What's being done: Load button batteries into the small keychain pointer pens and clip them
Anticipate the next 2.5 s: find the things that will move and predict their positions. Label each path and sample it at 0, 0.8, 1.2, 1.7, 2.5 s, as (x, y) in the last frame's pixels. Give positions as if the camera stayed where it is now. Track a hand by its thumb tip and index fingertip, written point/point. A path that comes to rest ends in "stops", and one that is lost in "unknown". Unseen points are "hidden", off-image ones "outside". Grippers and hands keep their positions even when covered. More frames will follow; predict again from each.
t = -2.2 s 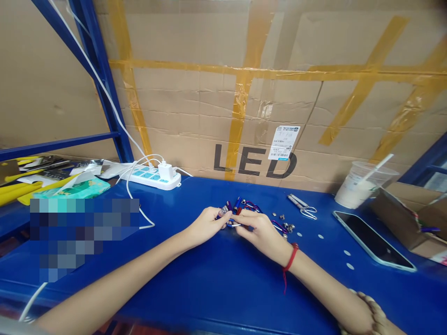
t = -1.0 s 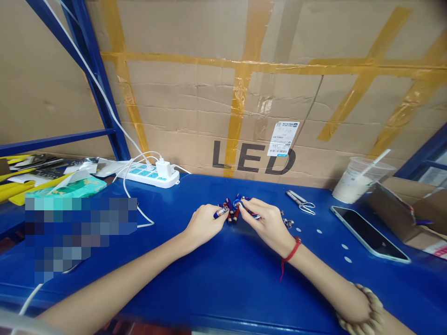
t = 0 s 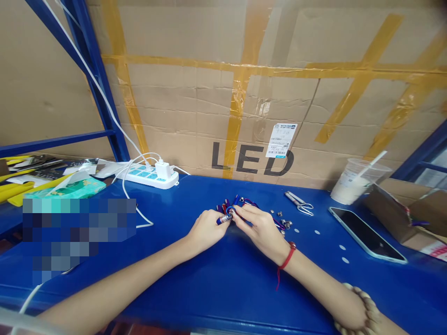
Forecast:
blue pointer pen: (223, 220) (223, 220) (227, 218) (284, 196) hidden
left hand: (228, 218)/(220, 231) (223, 222)/(222, 226) (231, 225)/(235, 214) (224, 235)/(229, 225) unknown
right hand: (235, 215)/(228, 215) (227, 222)/(225, 207) (231, 216)/(224, 210) (287, 189)/(281, 190) (347, 197)/(337, 196)

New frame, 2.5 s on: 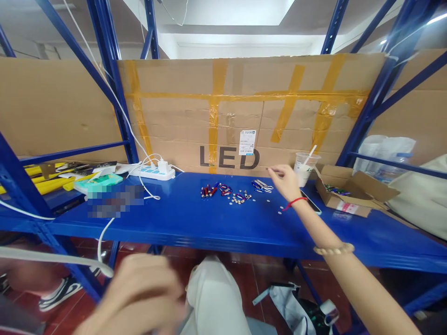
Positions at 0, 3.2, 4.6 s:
right hand: (269, 170)/(267, 171) (273, 187)/(261, 178) (225, 198)/(226, 195)

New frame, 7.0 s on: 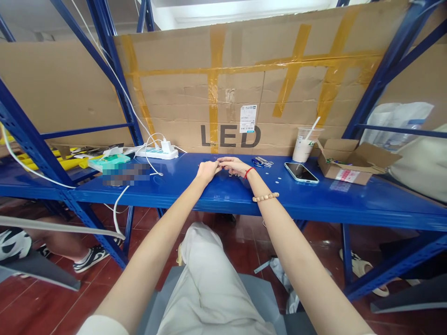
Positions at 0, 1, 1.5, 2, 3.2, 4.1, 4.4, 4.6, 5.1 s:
right hand: (219, 165)/(216, 161) (234, 164)/(236, 167) (226, 169)/(227, 167) (226, 170)/(230, 169) (228, 169)/(232, 169) (223, 166)/(226, 170) (222, 162)/(224, 166) (218, 158)/(219, 163) (216, 160)/(216, 163)

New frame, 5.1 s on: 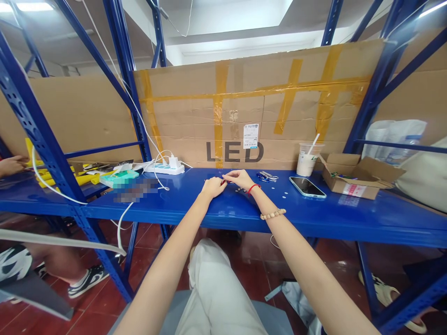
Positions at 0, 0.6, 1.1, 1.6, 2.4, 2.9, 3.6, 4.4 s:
right hand: (223, 176)/(223, 178) (238, 176)/(239, 178) (240, 180)/(242, 181) (234, 185)/(238, 183) (236, 185)/(235, 182) (233, 186)/(233, 183) (228, 174)/(226, 173) (224, 177)/(224, 177)

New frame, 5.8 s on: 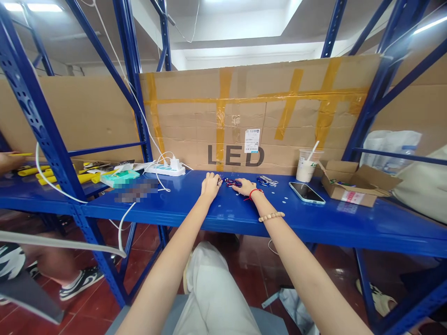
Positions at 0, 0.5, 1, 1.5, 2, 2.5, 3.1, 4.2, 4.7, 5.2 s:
red pointer pen: hidden hidden (220, 182) (222, 185) (223, 184) (222, 184) (211, 177) (222, 180) (225, 180) (227, 181)
left hand: (222, 179)/(220, 181) (225, 179)/(220, 185) (224, 179)/(219, 187) (227, 182)/(221, 191) (227, 182)/(222, 191) (226, 182)/(222, 192) (214, 171)/(211, 181) (226, 182)/(225, 181) (228, 183)/(229, 181) (227, 182)/(229, 178)
right hand: (232, 186)/(234, 181) (241, 180)/(239, 181) (251, 178)/(253, 175) (244, 180)/(244, 179) (235, 174)/(235, 175) (236, 175)/(236, 177) (267, 167)/(263, 168) (229, 173)/(228, 174) (228, 177)/(227, 178) (229, 177)/(230, 180)

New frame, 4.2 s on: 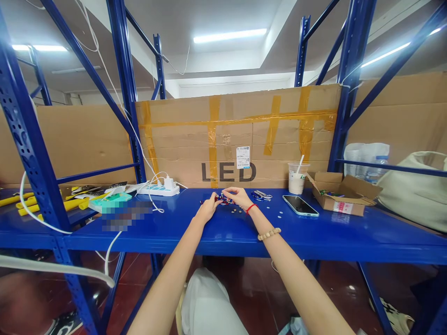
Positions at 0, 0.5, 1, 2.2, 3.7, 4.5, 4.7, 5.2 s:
right hand: (223, 191)/(222, 192) (222, 195)/(221, 196) (223, 195)/(225, 198) (223, 201)/(227, 205) (222, 198)/(223, 199) (220, 196)/(222, 200) (221, 194)/(222, 199) (231, 198)/(231, 197)

